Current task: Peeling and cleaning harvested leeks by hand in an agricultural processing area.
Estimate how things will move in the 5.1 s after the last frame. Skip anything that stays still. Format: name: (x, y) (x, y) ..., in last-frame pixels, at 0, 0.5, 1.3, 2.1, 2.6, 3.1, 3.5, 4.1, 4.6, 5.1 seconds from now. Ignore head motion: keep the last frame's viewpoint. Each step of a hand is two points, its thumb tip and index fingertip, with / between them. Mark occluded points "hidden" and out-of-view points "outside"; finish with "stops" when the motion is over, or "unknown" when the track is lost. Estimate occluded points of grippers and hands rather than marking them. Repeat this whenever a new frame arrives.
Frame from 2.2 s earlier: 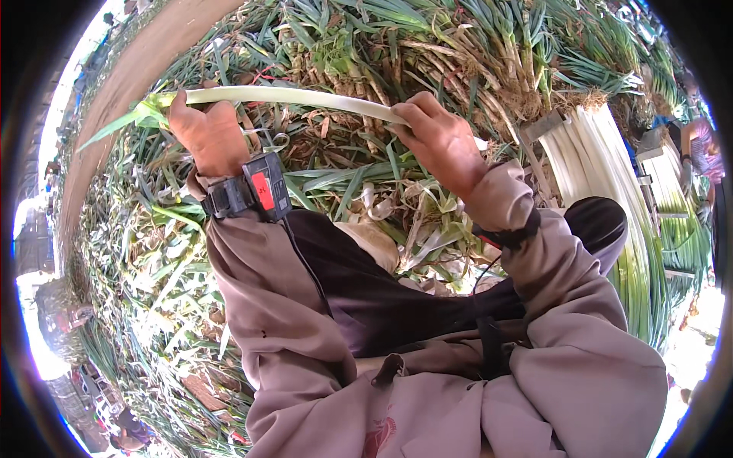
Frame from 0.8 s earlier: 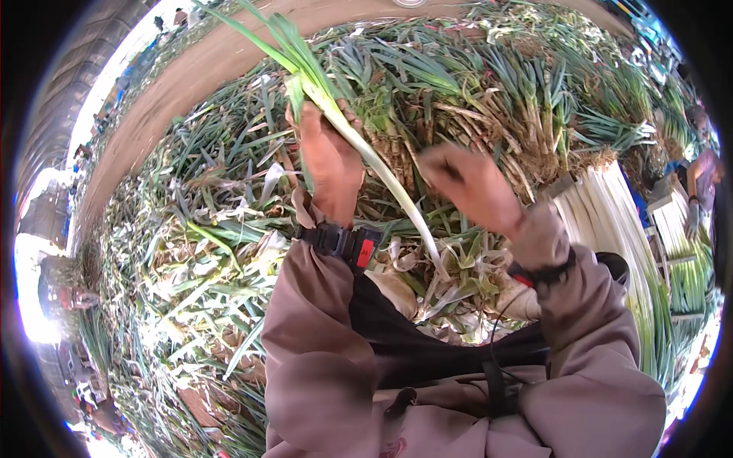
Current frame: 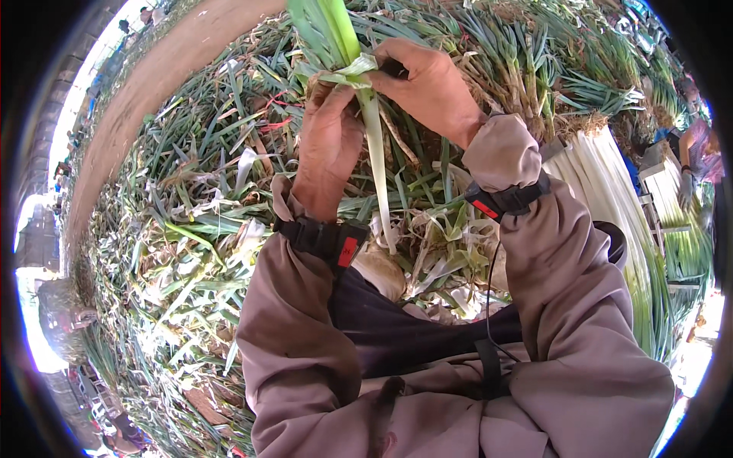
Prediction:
long leek with green leaves: (371, 120) (374, 153) (274, 140) (304, 83) outside (672, 210) (645, 238) (643, 232) (633, 228) hidden
left hand: (348, 82)/(345, 68) (338, 77)/(324, 74) (199, 119)/(203, 117) (246, 94)/(258, 87) (225, 158)/(223, 139) (341, 90)/(350, 94) (529, 121)/(522, 119) (628, 173)/(625, 168) (623, 179)/(620, 171) (608, 185)/(610, 170)
right hand: (360, 78)/(375, 63) (352, 125)/(360, 105) (418, 269)/(426, 258) (371, 81)/(359, 85) (647, 40)/(631, 33) (681, 250)/(686, 237) (651, 283)/(655, 279) (649, 273)/(648, 255) (643, 274)/(642, 259) (659, 232)/(654, 211)

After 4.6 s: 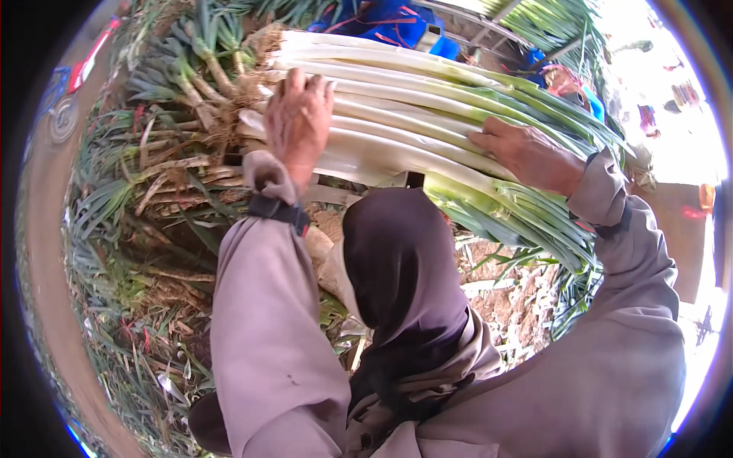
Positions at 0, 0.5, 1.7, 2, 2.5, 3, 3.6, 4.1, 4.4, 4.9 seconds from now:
long leek with dirty outer skin: hidden hidden (139, 320) (146, 372) outside (168, 435) (166, 455) (158, 453) outside (153, 434)
left hand: (334, 86)/(323, 80) (244, 278)/(220, 253) (207, 436)/(179, 412) (147, 437)/(136, 424) (130, 426)/(136, 414) (137, 451)/(125, 443) outside/(123, 448) outside/(128, 456) outside (137, 439)/(126, 436)
right hand: (495, 158)/(475, 140) (407, 289)/(351, 241) (188, 343)/(194, 334) (197, 396)/(201, 384) outside (187, 417)/(175, 400) (151, 450)/(147, 448) (213, 426)/(205, 420) (227, 395)/(212, 387) (157, 430)/(141, 422)

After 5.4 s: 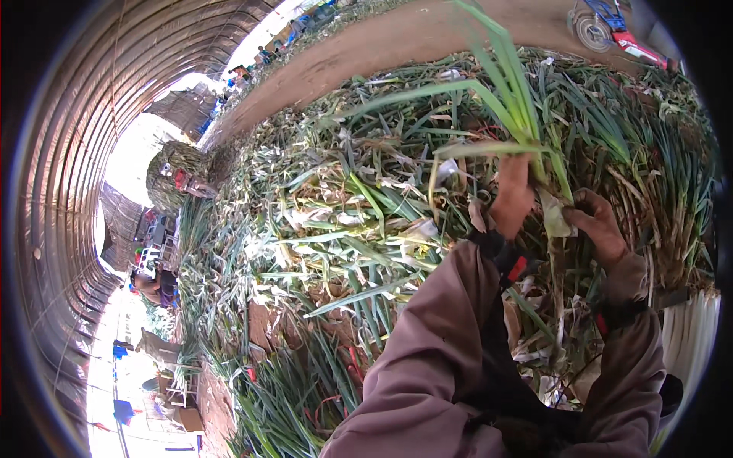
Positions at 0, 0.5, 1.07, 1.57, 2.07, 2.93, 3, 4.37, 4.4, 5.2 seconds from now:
long leek with dirty outer skin: (550, 200) (515, 181) (540, 196) (565, 202) (565, 216) (573, 200) (568, 201) (510, 177) (514, 181) (522, 229)
left hand: (537, 156)/(535, 148) (492, 129)/(483, 120) (503, 125)/(509, 128) (543, 139)/(558, 143) (556, 143)/(558, 138) (578, 154)/(570, 140) (569, 160)/(565, 146) (463, 113)/(457, 111) (463, 115)/(456, 113) (442, 145)/(446, 147)
right hand: (567, 215)/(566, 204) (569, 327)/(571, 317) (592, 241)/(590, 234) (566, 172)/(562, 162) (564, 196)/(566, 191) (577, 206)/(582, 188) (570, 210)/(575, 194) (559, 343)/(559, 338) (561, 349)/(562, 344) (589, 333)/(587, 335)

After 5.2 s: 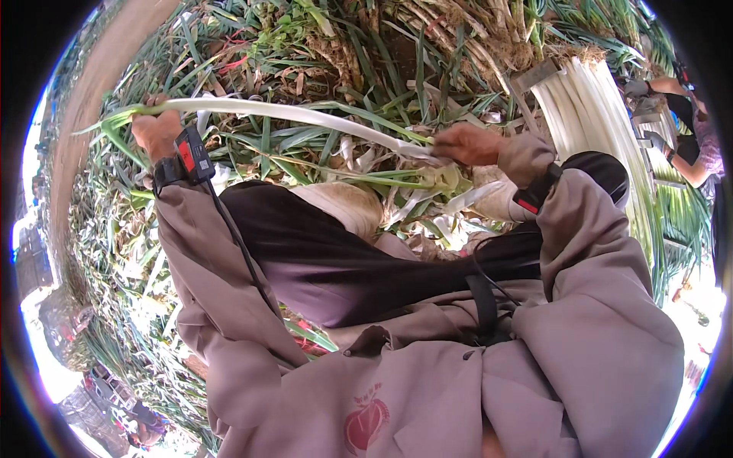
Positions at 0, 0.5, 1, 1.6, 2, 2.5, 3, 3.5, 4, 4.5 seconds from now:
long leek with dirty outer skin: (263, 109) (211, 103) (260, 63) (239, 41) (234, 31) (242, 27) outside hidden (656, 174) (645, 170)
left hand: (143, 105)/(146, 103) (109, 144)/(105, 144) (150, 111)/(151, 107) (129, 83)/(133, 79) (127, 68)/(129, 66) (122, 66)/(136, 53) (176, 28)/(198, 8) outside (531, 44)/(525, 47) (624, 117)/(621, 111)
right hand: (435, 152)/(434, 155) (457, 125)/(460, 128) (420, 87)/(416, 83) (270, 95)/(274, 77) (391, 177)/(381, 168) (315, 151)/(307, 144) outside/(307, 5) unknown

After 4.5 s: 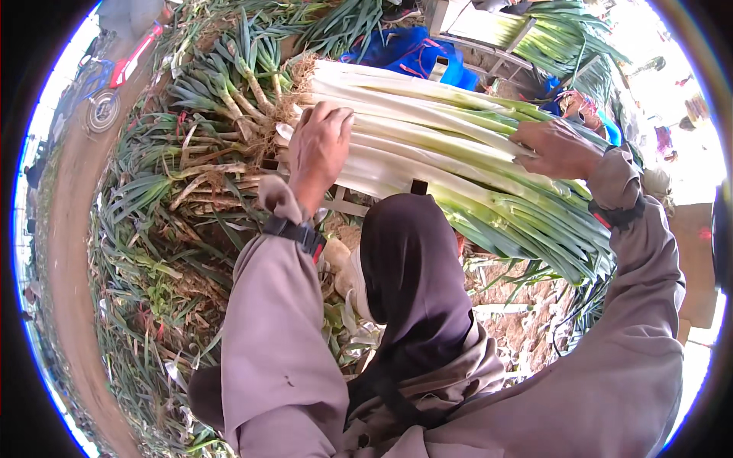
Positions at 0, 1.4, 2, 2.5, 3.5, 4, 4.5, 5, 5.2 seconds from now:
long leek with dirty outer skin: (441, 126) (437, 135) (409, 133) hidden hidden hidden hidden hidden hidden
short thick pale green leek: hidden hidden hidden hidden (144, 297) (153, 355) (158, 430) (153, 413) (154, 414)
left hand: (352, 119)/(348, 113) (354, 117)/(349, 110) (341, 119)/(327, 105) (246, 396)/(239, 372) (170, 384)/(159, 360) (182, 421)/(158, 398) (131, 440)/(128, 428) (118, 414)/(114, 404) (123, 426)/(120, 416)
right hand: (524, 162)/(518, 144) (503, 168)/(500, 144) (517, 172)/(510, 143) (203, 304)/(198, 273) (166, 314)/(167, 309) (180, 371)/(179, 366) (208, 421)/(189, 415) (146, 412)/(156, 403) (148, 383)/(158, 386)

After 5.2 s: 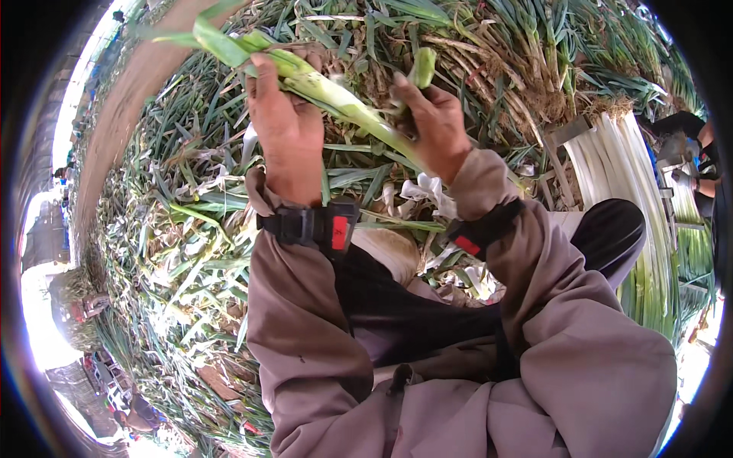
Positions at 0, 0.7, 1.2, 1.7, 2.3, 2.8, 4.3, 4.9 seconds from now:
short thick pale green leek: (338, 101) (382, 105) (333, 111) (381, 67) (370, 70) (342, 99) (327, 95) (327, 118)
left hand: (263, 57)/(275, 47) (329, 51)/(324, 40) (273, 60)/(265, 55) (344, 39)/(334, 32) (346, 44)/(331, 38) (286, 50)/(279, 49) (233, 58)/(249, 53) (243, 59)/(265, 31)
right hand: (399, 78)/(393, 95) (373, 95)/(378, 85) (463, 168)/(465, 157) (367, 66)/(373, 59) (357, 67)/(359, 61) (399, 98)/(400, 97) (422, 138)/(414, 141) (401, 109)/(396, 100)

